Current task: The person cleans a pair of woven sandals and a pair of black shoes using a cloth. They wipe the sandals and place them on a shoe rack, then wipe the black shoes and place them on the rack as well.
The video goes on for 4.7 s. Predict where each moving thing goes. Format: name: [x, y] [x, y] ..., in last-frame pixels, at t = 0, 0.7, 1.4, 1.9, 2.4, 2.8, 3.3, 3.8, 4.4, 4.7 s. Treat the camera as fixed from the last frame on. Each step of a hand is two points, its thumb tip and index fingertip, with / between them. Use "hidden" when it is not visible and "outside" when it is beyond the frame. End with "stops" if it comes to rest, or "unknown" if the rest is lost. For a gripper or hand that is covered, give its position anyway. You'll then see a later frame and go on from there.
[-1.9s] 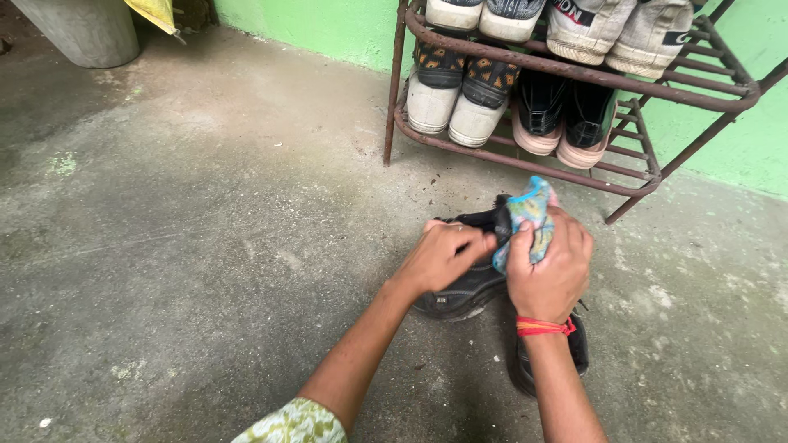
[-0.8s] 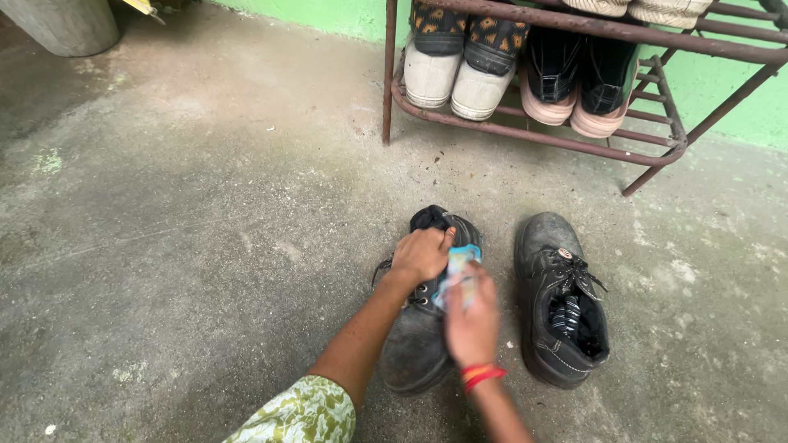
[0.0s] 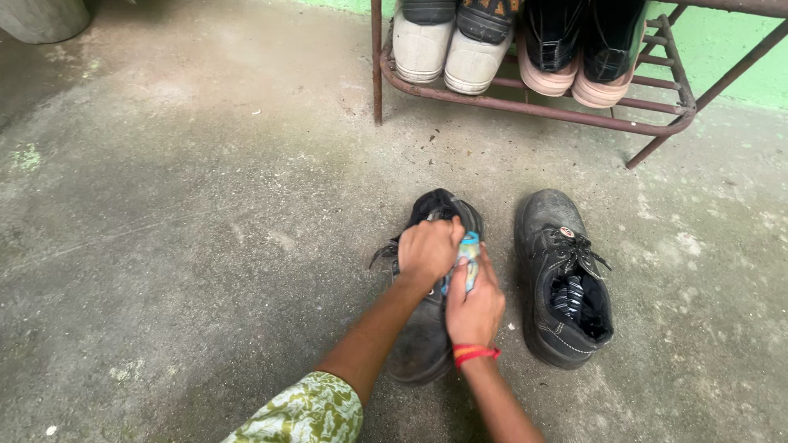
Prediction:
black lace-up shoe: [431, 290] [436, 293] [413, 258] [402, 274] [406, 286] [407, 287] [407, 285] [408, 283] [407, 279] [410, 276]
blue patterned cloth: [465, 260] [474, 310] [508, 288] [498, 247] [445, 234] [452, 258] [460, 240] [474, 228] [471, 222] [486, 233]
left hand: [457, 217]/[446, 241] [485, 238]/[469, 256] [421, 202]/[384, 209] [421, 245]/[419, 250] [427, 264]/[430, 261] [428, 265]/[420, 262] [428, 261]/[422, 262] [428, 260]/[426, 263] [426, 257]/[419, 259] [428, 256]/[422, 255]
right hand: [465, 261]/[476, 246] [462, 312]/[478, 295] [535, 251]/[517, 261] [519, 230]/[517, 229] [449, 225]/[455, 223] [453, 258]/[454, 247] [449, 243]/[448, 234] [477, 217]/[487, 227] [471, 220]/[486, 234] [484, 229]/[493, 242]

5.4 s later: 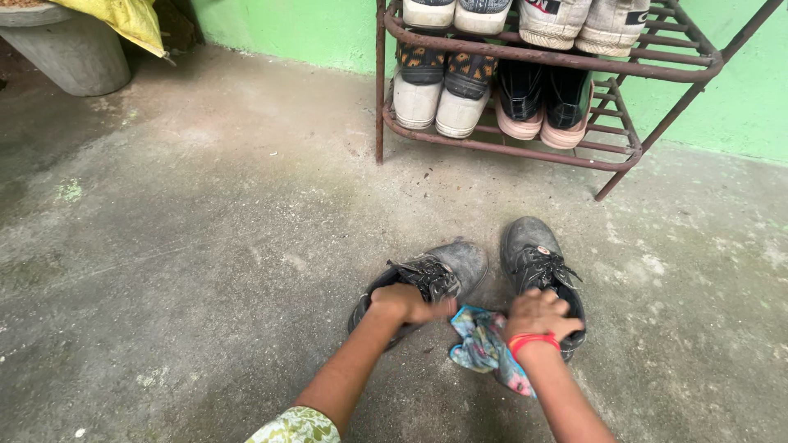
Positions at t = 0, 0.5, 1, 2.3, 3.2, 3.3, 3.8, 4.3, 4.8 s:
black lace-up shoe: [421, 285] [439, 277] [458, 264] outside outside outside outside outside outside
black lace-up shoe: [542, 283] [529, 284] [523, 267] outside outside outside outside outside outside
left hand: [442, 311]/[406, 303] [459, 301]/[450, 293] [471, 307]/[479, 276] outside outside outside outside outside outside
right hand: [498, 322]/[537, 297] [510, 310]/[523, 280] [516, 326]/[515, 243] outside outside outside outside outside outside

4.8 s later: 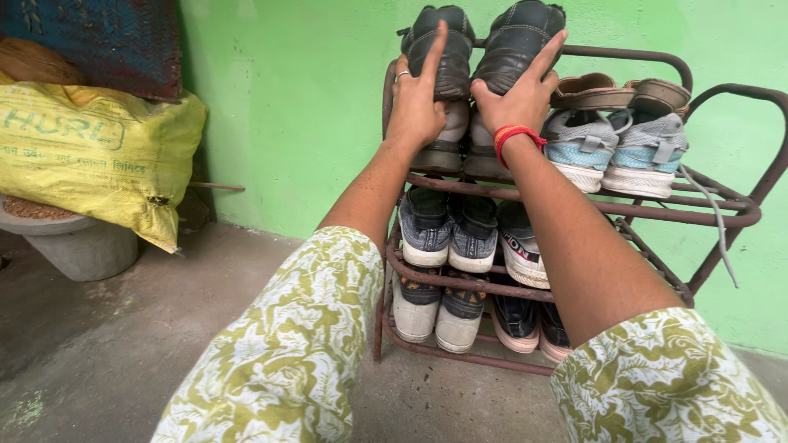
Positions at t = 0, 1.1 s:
left hand: [438, 107]/[439, 24] [457, 105]/[442, 23]
right hand: [481, 88]/[574, 32] [470, 102]/[522, 34]

